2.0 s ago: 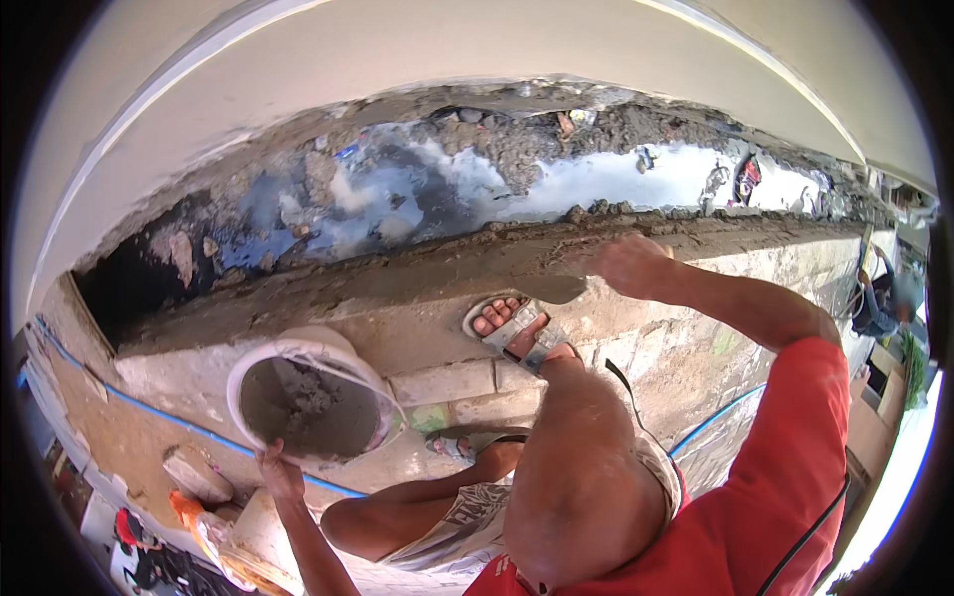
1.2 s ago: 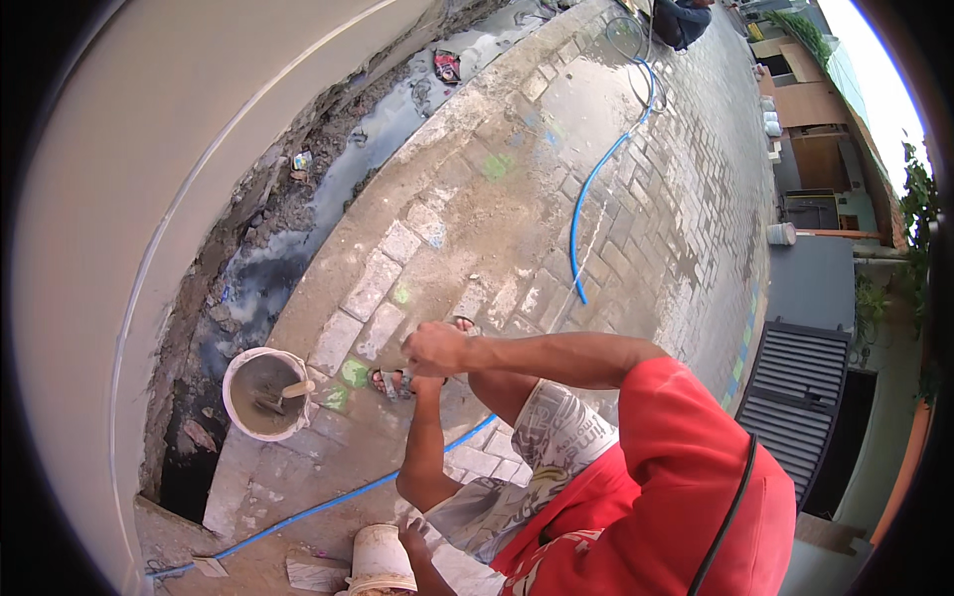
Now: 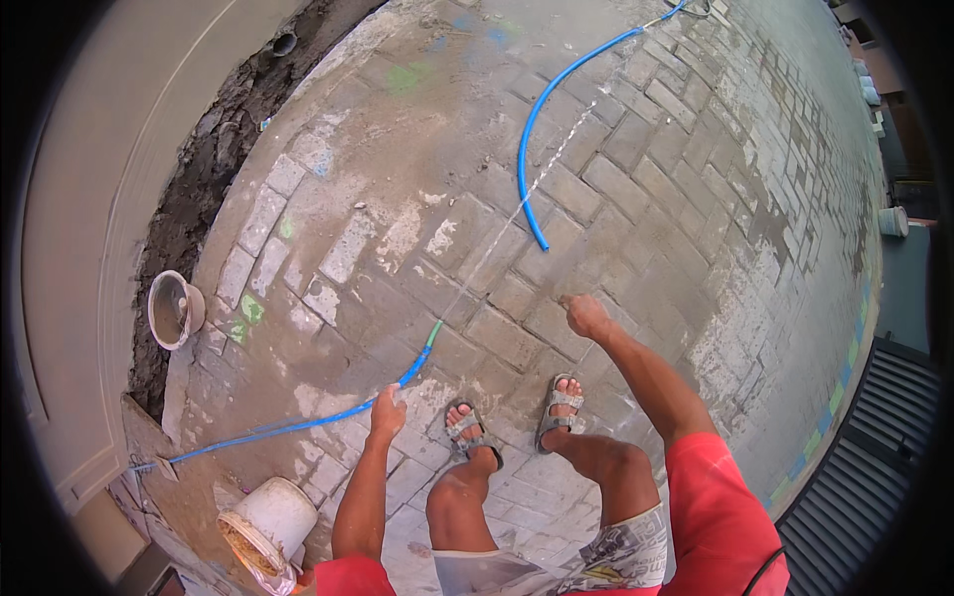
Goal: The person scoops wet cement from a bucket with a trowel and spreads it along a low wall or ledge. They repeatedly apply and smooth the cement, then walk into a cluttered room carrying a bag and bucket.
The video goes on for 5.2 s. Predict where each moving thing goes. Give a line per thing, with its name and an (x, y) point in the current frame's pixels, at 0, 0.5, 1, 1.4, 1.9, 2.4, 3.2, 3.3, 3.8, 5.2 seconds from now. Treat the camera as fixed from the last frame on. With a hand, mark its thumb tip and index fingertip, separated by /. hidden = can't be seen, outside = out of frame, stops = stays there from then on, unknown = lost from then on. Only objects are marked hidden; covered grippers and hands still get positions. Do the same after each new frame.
blue hose with green connector: (298, 426) (332, 420) (326, 429) (324, 439) (321, 439) (319, 442) (311, 434) (308, 435) (309, 436) (309, 414)
plain blue hose: (549, 89) (552, 98) (555, 196) (552, 210) (556, 211) (547, 216) (551, 219) (548, 222) (549, 227) (601, 191)
left hand: (399, 400)/(395, 383) (414, 374)/(408, 363) (410, 354)/(403, 344) (404, 366)/(397, 355) (406, 364)/(400, 353) (410, 369)/(403, 356) (417, 372)/(410, 368) (420, 375)/(411, 371) (414, 373)/(409, 374) (403, 389)/(385, 365)
right hand: (574, 312)/(563, 304) (530, 229)/(522, 226) (443, 306)/(442, 294) (438, 306)/(437, 297) (438, 311)/(438, 303) (435, 320)/(436, 312) (434, 356)/(434, 345) (435, 360)/(436, 349) (431, 366)/(434, 356) (433, 341)/(421, 324)

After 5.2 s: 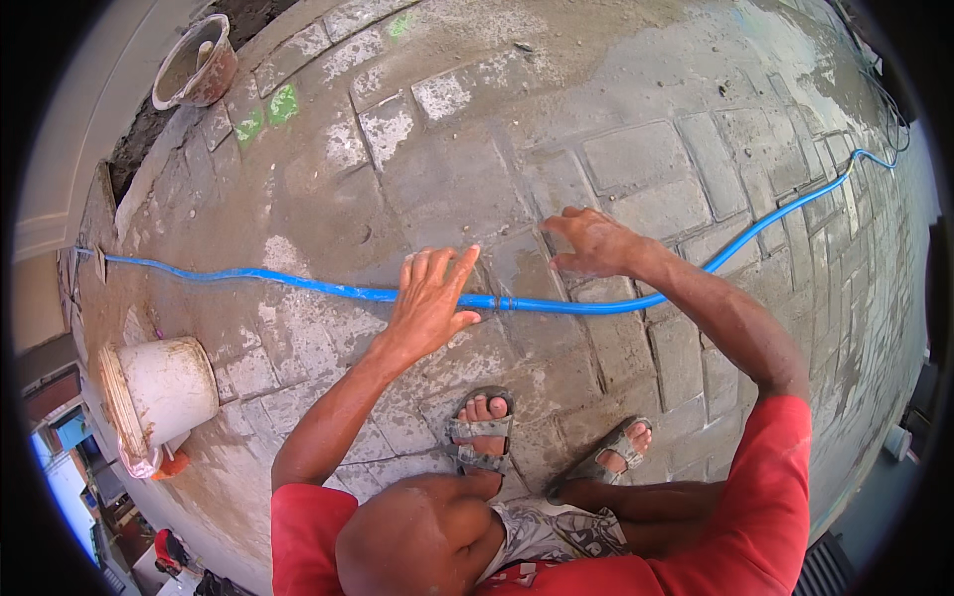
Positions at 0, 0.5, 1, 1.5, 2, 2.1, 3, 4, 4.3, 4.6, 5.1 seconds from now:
small white cement bucket: (197, 64) (197, 64) (197, 64) (197, 64) (218, 74) (224, 74) (136, 128) (140, 104) (141, 103) (134, 105) (125, 108)
wooden-handled trowel: (203, 54) (203, 54) (203, 54) (203, 54) (203, 85) (211, 92) (141, 97) (173, 107) (176, 107) (167, 113) (155, 107)
left hand: (462, 311)/(463, 259) (376, 576)/(365, 566) outside (111, 261)/(127, 259) (212, 114)/(216, 136) (218, 105)/(227, 121) (135, 168)/(137, 173) (132, 122)/(134, 117) (135, 116)/(133, 116) (128, 121)/(128, 129) (112, 147)/(121, 152)
right hand: (557, 266)/(549, 233) (756, 456)/(759, 452) (833, 430)/(836, 424) (604, 44)/(613, 61) (227, 74)/(238, 70) (236, 78)/(248, 72) (160, 76)/(165, 77) (195, 72)/(190, 86) (200, 76)/(192, 94) (197, 78)/(187, 97) (186, 72)/(179, 93)

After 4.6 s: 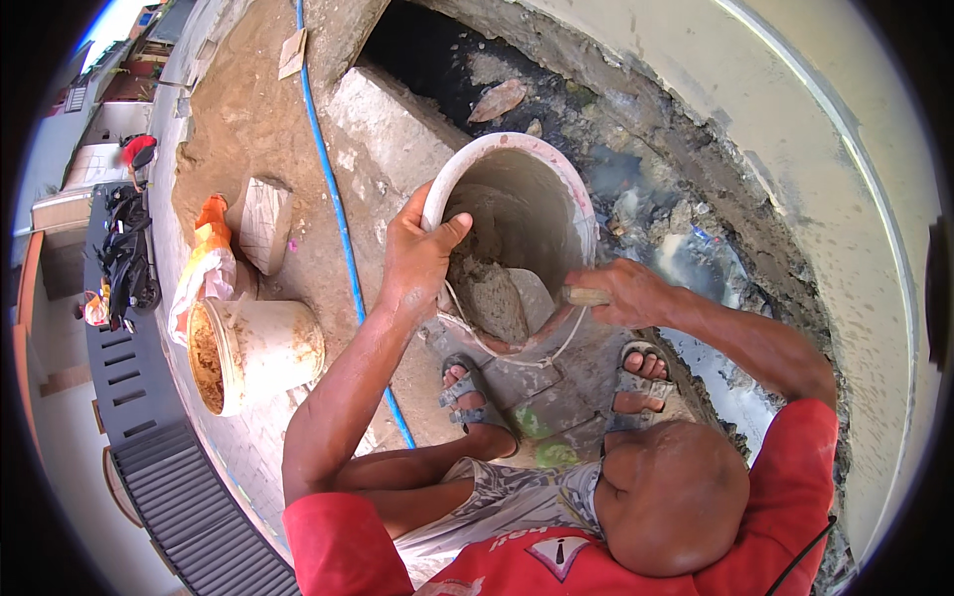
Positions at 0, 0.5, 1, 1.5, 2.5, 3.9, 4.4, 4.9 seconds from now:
small white cement bucket: (510, 247) (491, 234) (497, 238) (427, 270) (426, 273) (425, 274) (424, 273) (440, 270)
wooden-handled trowel: (525, 301) (523, 293) (523, 306) (622, 246) (646, 314) (637, 303) (650, 321) (677, 329)
left hand: (473, 214)/(462, 181) (401, 206)/(413, 195) (421, 209)/(428, 195) (372, 292)/(371, 277) (364, 300)/(365, 283) (367, 307)/(372, 292) (364, 307)/(368, 294) (367, 317)/(367, 294)
right hand: (601, 312)/(570, 280) (606, 315)/(570, 284) (605, 318)/(567, 289) (667, 292)/(649, 256) (681, 343)/(675, 314) (673, 319)/(660, 298) (684, 369)/(673, 338) (705, 355)/(695, 333)

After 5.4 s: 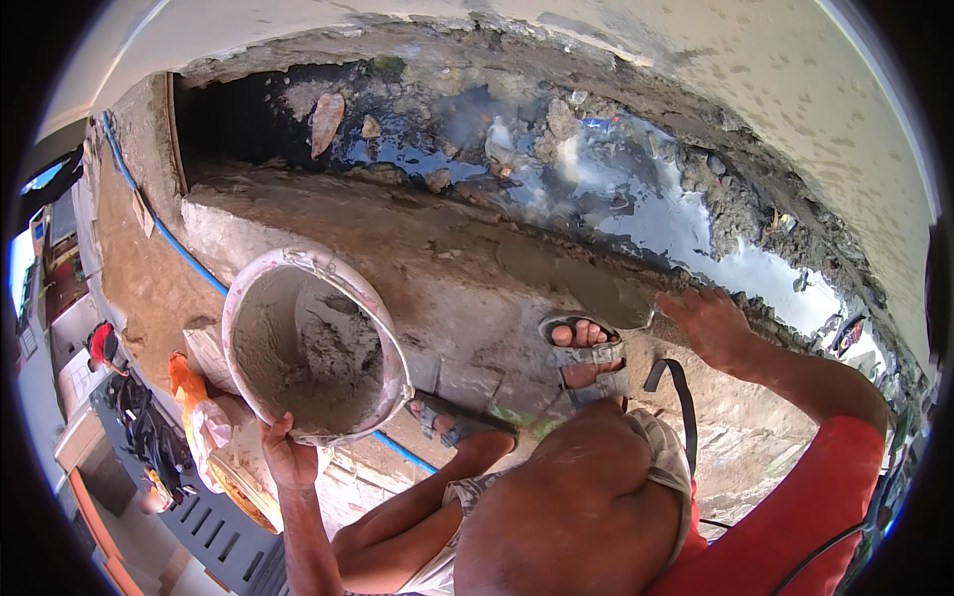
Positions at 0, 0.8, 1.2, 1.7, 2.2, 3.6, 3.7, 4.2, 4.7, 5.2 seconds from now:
small white cement bucket: (315, 346) (329, 329) (323, 331) (324, 328) (321, 324) (325, 351) stops
wooden-handled trowel: (619, 301) (301, 288) (351, 357) (398, 332) (392, 354) (532, 182) (525, 180) (505, 214) (494, 229) (513, 206)
left hand: (288, 419)/(271, 385) (295, 392)/(261, 335) (289, 380)/(257, 317) (298, 382)/(259, 324) (278, 359)/(259, 331) (275, 407)/(253, 386) stops
right hand: (692, 318)/(665, 294) (348, 248)/(333, 242) (390, 316)/(355, 308) (466, 285)/(430, 275) (462, 332)/(426, 315) (579, 201)/(566, 180) (572, 197)/(560, 178) (548, 218)/(524, 201) (554, 241)/(526, 219) (563, 210)/(536, 193)

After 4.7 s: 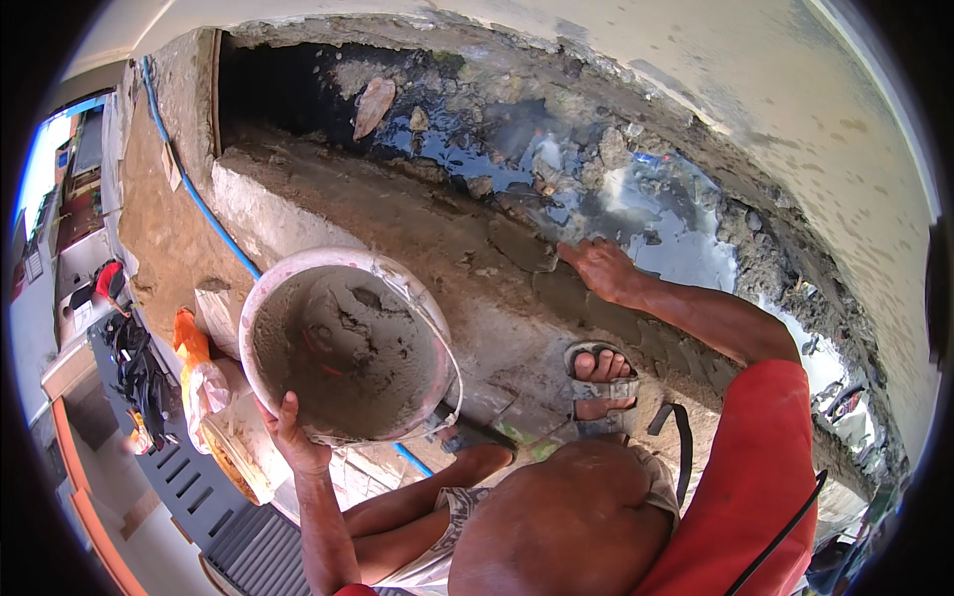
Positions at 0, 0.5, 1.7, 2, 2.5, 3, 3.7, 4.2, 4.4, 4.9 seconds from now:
small white cement bucket: (346, 347) (346, 346) (345, 346) (343, 345) (343, 334) (367, 327) (364, 334) (355, 328) (355, 326) (339, 336)
wooden-handled trowel: (531, 249) (555, 230) (560, 247) (560, 272) (589, 310) (349, 280) (411, 305) (404, 371) (401, 374) (462, 240)
left hand: (290, 397)/(270, 370) (292, 400)/(269, 370) (291, 399)/(269, 370) (288, 395)/(267, 367) (276, 383)/(261, 356) (317, 355)/(293, 323) (328, 364)/(298, 326) (312, 359)/(293, 324) (304, 358)/(290, 329) (274, 374)/(266, 352)
right hand: (586, 271)/(564, 244) (602, 244)/(579, 221) (607, 249)/(589, 238) (617, 288)/(593, 267) (662, 325)/(634, 292) (428, 265)/(394, 240) (484, 286)/(469, 273) (471, 351)/(440, 331) (471, 367)/(443, 343) (535, 274)/(508, 238)

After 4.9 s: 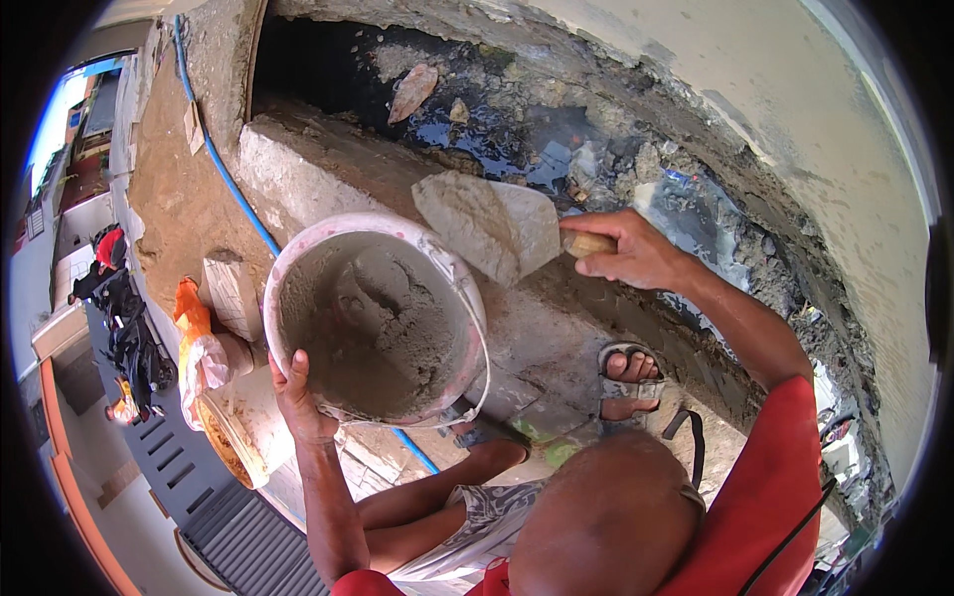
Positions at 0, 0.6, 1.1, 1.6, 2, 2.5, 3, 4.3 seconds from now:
small white cement bucket: (374, 317) (368, 331) (367, 332) (367, 329) (366, 330) (367, 331) (368, 331) (387, 300)
wooden-handled trowel: (516, 231) (568, 189) (536, 226) (535, 242) (587, 232) (557, 247) (567, 208) (409, 236)
left hand: (301, 351)/(290, 328) (304, 368)/(288, 341) (302, 367)/(288, 342) (303, 364)/(288, 337) (300, 363)/(290, 338) (299, 363)/(290, 339) (303, 366)/(289, 340) (330, 278)/(332, 238)
right hand: (586, 272)/(560, 235) (603, 214)/(595, 191) (591, 245)/(568, 221) (595, 275)/(575, 246) (627, 248)/(611, 223) (611, 269)/(593, 251) (606, 232)/(587, 207) (511, 250)/(504, 226)

